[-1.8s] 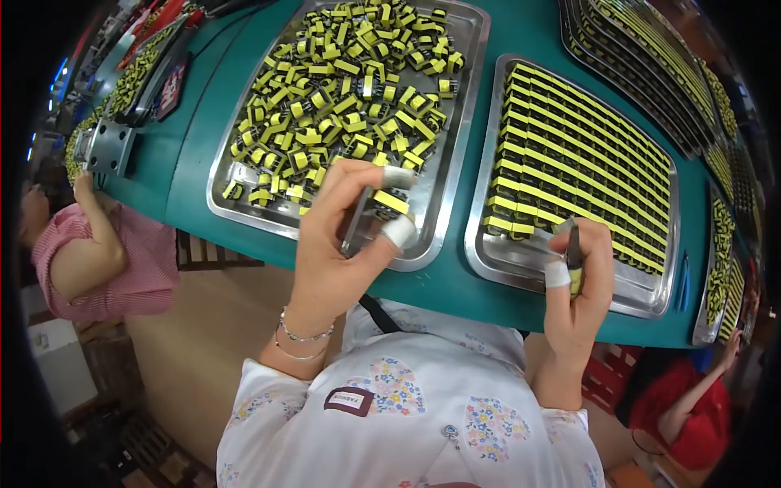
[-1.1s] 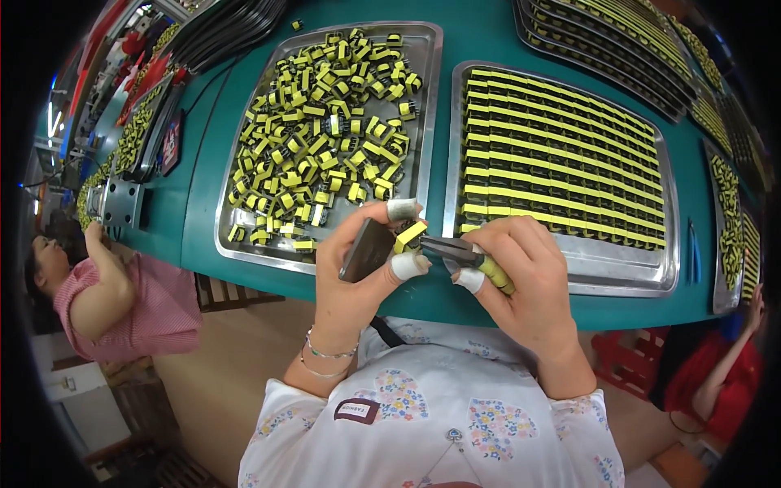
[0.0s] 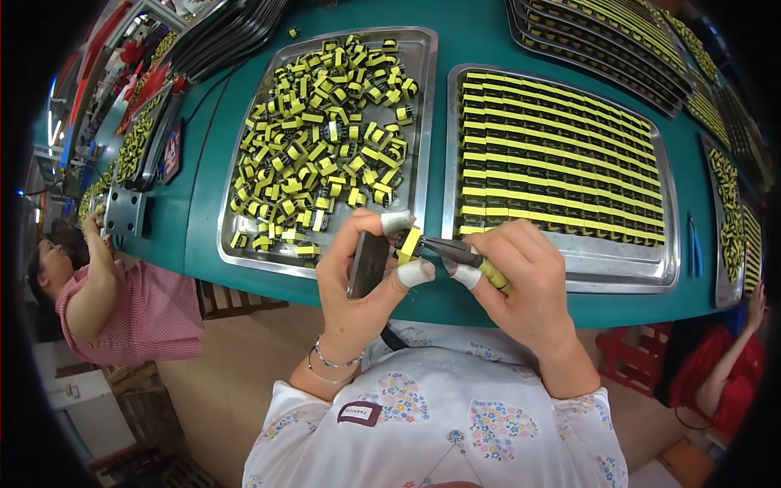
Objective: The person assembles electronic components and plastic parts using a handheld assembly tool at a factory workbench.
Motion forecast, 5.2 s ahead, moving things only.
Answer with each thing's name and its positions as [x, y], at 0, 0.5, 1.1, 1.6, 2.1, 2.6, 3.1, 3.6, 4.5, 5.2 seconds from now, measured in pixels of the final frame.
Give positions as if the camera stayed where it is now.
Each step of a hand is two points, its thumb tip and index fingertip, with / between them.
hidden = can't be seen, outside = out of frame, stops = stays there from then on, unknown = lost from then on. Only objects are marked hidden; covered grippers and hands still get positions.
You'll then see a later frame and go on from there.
pliers with yellow-green handles: [470, 257] [457, 248] [493, 271] [483, 252] [437, 261] [502, 266] [504, 268] [492, 268] [514, 284] [518, 263]
flat dark metal plate: [367, 265] [334, 242] [356, 273] [383, 230] [392, 237] [435, 238] [432, 246] [433, 255] hidden [457, 245]
small yellow and black transformer: [409, 244] [363, 224] [393, 242] [415, 246] [438, 250] [462, 255] [461, 257] [451, 257] [479, 268] hidden
left hand: [431, 267]/[400, 223] [378, 236]/[355, 198] [391, 243]/[377, 186] [342, 208]/[383, 169] [343, 211]/[397, 154] [357, 208]/[452, 157] [349, 232]/[457, 159] [372, 251]/[459, 166] [431, 262]/[476, 180] [465, 261]/[462, 170]
right hand: [466, 276]/[476, 251] [459, 273]/[477, 248] [484, 322]/[465, 260] [469, 295]/[463, 247] [437, 286]/[444, 246] [462, 274]/[472, 236] [461, 272]/[468, 239] [469, 277]/[463, 243] [482, 277]/[486, 259] [477, 267]/[486, 244]

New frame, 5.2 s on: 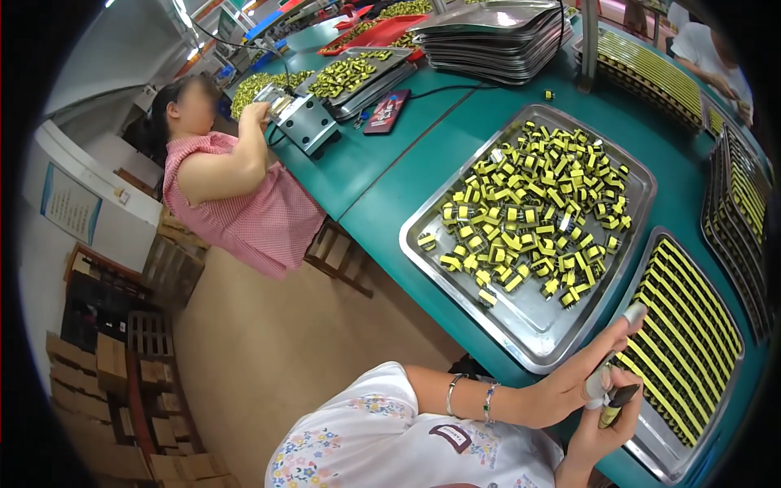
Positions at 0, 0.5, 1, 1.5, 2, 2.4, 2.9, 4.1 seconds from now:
pliers with yellow-green handles: [616, 403] [620, 395] [605, 421] [592, 427] [642, 433] [642, 416] [627, 393] [596, 389]
flat dark metal plate: [600, 370] [591, 386] [557, 359] [524, 333] [496, 311] [526, 342] [530, 335] [544, 359]
small yellow and black transformer: hidden hidden hidden hidden hidden [544, 324] [567, 336] [584, 358]
left hand: [602, 385]/[632, 319] [604, 410]/[643, 330] [615, 381]/[635, 349] [610, 381]/[622, 377] [515, 303]/[527, 274] [524, 337]/[549, 310] [557, 347]/[573, 311] [578, 373]/[590, 342]
right hand: [590, 389]/[606, 377] [592, 395]/[609, 382] [599, 416]/[607, 389] [579, 409]/[590, 396] [626, 414]/[651, 404] [635, 419]/[650, 395] [622, 405]/[637, 383] [590, 400]/[603, 390]

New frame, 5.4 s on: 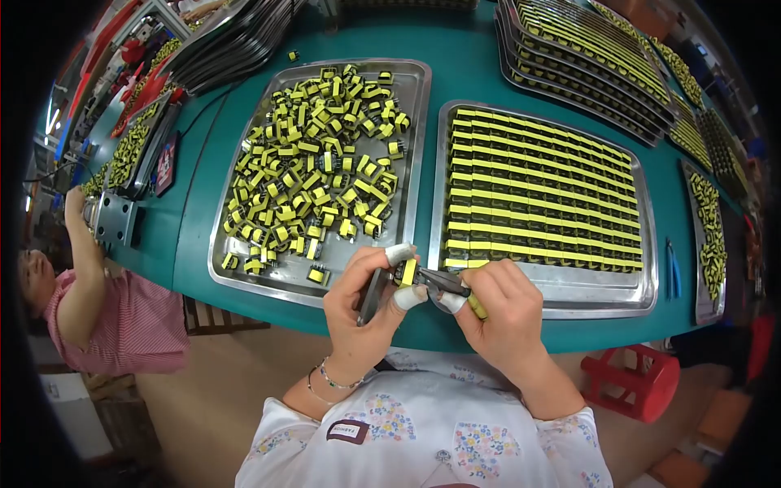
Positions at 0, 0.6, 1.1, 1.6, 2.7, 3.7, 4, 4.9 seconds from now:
pliers with yellow-green handles: [456, 287] [456, 284] [447, 284] [451, 283] [450, 299] [454, 309] [450, 310] [547, 287]
flat dark metal plate: [372, 295] [357, 285] [357, 287] [357, 283] [380, 284] [404, 297] [407, 288] [309, 285]
small yellow and black transformer: [408, 272] [397, 265] [399, 270] [399, 266] [414, 287] [417, 300] [417, 304] [530, 275]
left hand: [417, 289]/[400, 253] [391, 275]/[392, 238] [387, 273]/[404, 246] [388, 267]/[397, 240] [300, 276]/[393, 195] [350, 328]/[409, 204] [375, 292]/[429, 214] [320, 282]/[311, 259]
right hand: [461, 300]/[465, 284] [463, 298]/[462, 276] [456, 297]/[453, 275] [456, 297]/[455, 274] [420, 300]/[417, 268] [437, 310]/[430, 286] [439, 315]/[428, 289] [549, 296]/[550, 267]

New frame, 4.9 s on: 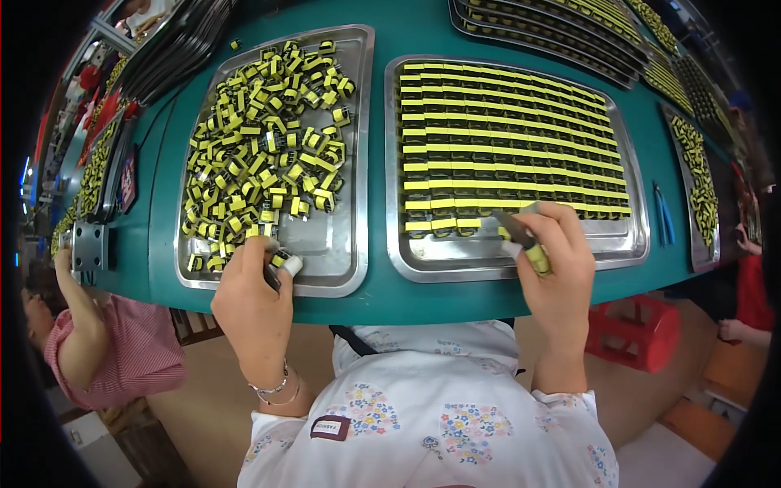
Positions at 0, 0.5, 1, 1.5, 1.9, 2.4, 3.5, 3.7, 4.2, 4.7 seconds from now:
pliers with yellow-green handles: [526, 242] [499, 230] [434, 258] [394, 246] [400, 250] [397, 246] [410, 241] [430, 237] [419, 259] [397, 275]
flat dark metal plate: [271, 273] [288, 272] [280, 258] [280, 267] [284, 268] [281, 268] [311, 272] [310, 274] [314, 261] [329, 266]
small yellow and black transformer: [504, 231] hidden hidden hidden hidden hidden [488, 226] stops
small yellow and black transformer: [279, 259] [320, 243] [307, 244] [302, 245] [304, 246] [303, 247] [338, 272] [366, 268] [342, 262] [337, 268]
left hand: [283, 269]/[268, 246] [324, 256]/[305, 225] [308, 249]/[328, 207] [315, 255]/[322, 216] [323, 254]/[321, 215] [315, 250]/[324, 210] [320, 242]/[351, 205] [322, 249]/[337, 201] [220, 270]/[313, 161] [241, 293]/[318, 161]
right hand: [530, 251]/[526, 219] [504, 244]/[501, 217] [428, 277]/[431, 245] [404, 261]/[402, 236] [414, 264]/[405, 240] [392, 265]/[407, 236] [383, 278]/[371, 237] [393, 278]/[379, 238] [385, 277]/[365, 239] [393, 282]/[365, 249]

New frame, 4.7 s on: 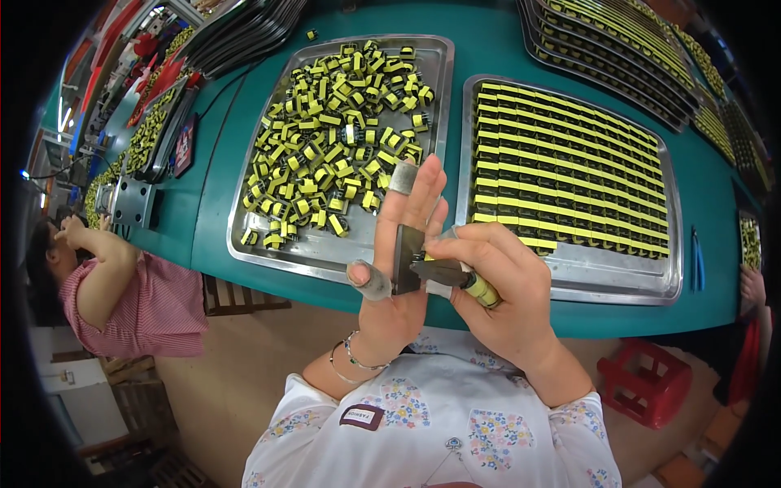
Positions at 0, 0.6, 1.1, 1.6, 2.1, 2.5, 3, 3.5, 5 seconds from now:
pliers with yellow-green handles: [461, 278] [463, 278] [469, 289] [488, 308] [544, 316] [578, 265] [597, 264] [246, 411] [577, 195]
flat dark metal plate: [408, 259] [414, 258] [421, 269] [433, 261] [362, 243] [347, 253] [364, 242] [366, 244] hidden
small yellow and black transformer: [425, 260] [430, 260] [439, 270] [442, 279] [525, 276] [569, 253] [546, 257] [476, 268] hidden
left hand: [326, 268]/[403, 160] [340, 258]/[414, 168] [352, 293]/[417, 171] [392, 247]/[452, 187] [378, 229]/[375, 199] [352, 246]/[360, 220] [364, 243]/[372, 212] [382, 237]/[375, 207] [379, 229]/[364, 198]
right hand: [453, 286]/[439, 249] [462, 288]/[440, 255] [458, 292]/[447, 261] [473, 294]/[451, 266] [528, 298]/[531, 271] [583, 277]/[584, 248] [564, 284]/[569, 258] [275, 465]/[256, 401] [570, 214]/[554, 197]

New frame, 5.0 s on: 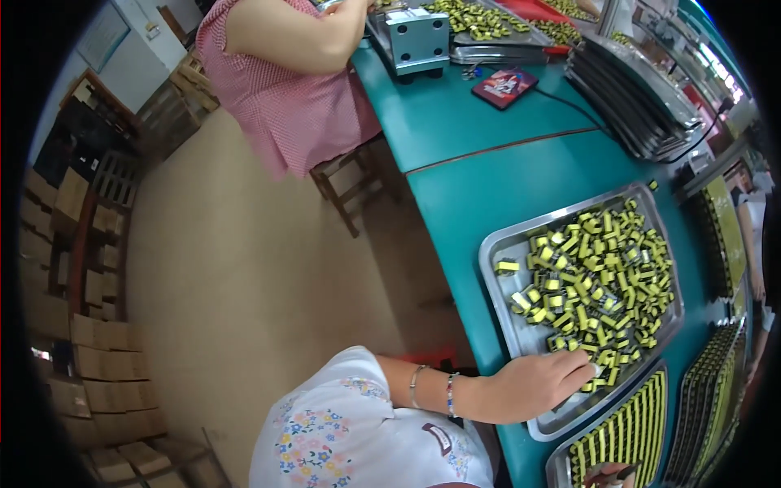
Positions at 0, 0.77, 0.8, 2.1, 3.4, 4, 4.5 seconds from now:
pliers with yellow-green handles: [620, 476] outside outside [569, 482] [574, 475] [568, 472] [568, 471]
flat dark metal plate: hidden [594, 439] [593, 442] [575, 428] [583, 438] [575, 446] [573, 443]
small yellow and black transformer: hidden [613, 440] [611, 443] [592, 444] [592, 450] stops
left hand: [565, 387]/[588, 369] [607, 449]/[623, 432] [606, 453]/[621, 435] [588, 446]/[601, 430] [590, 457]/[600, 437] [581, 464]/[598, 441] [578, 462]/[597, 437]
right hand: [612, 482]/[611, 461] outside/[602, 481] outside/[602, 480] [560, 485]/[577, 477] [561, 477]/[583, 471] stops

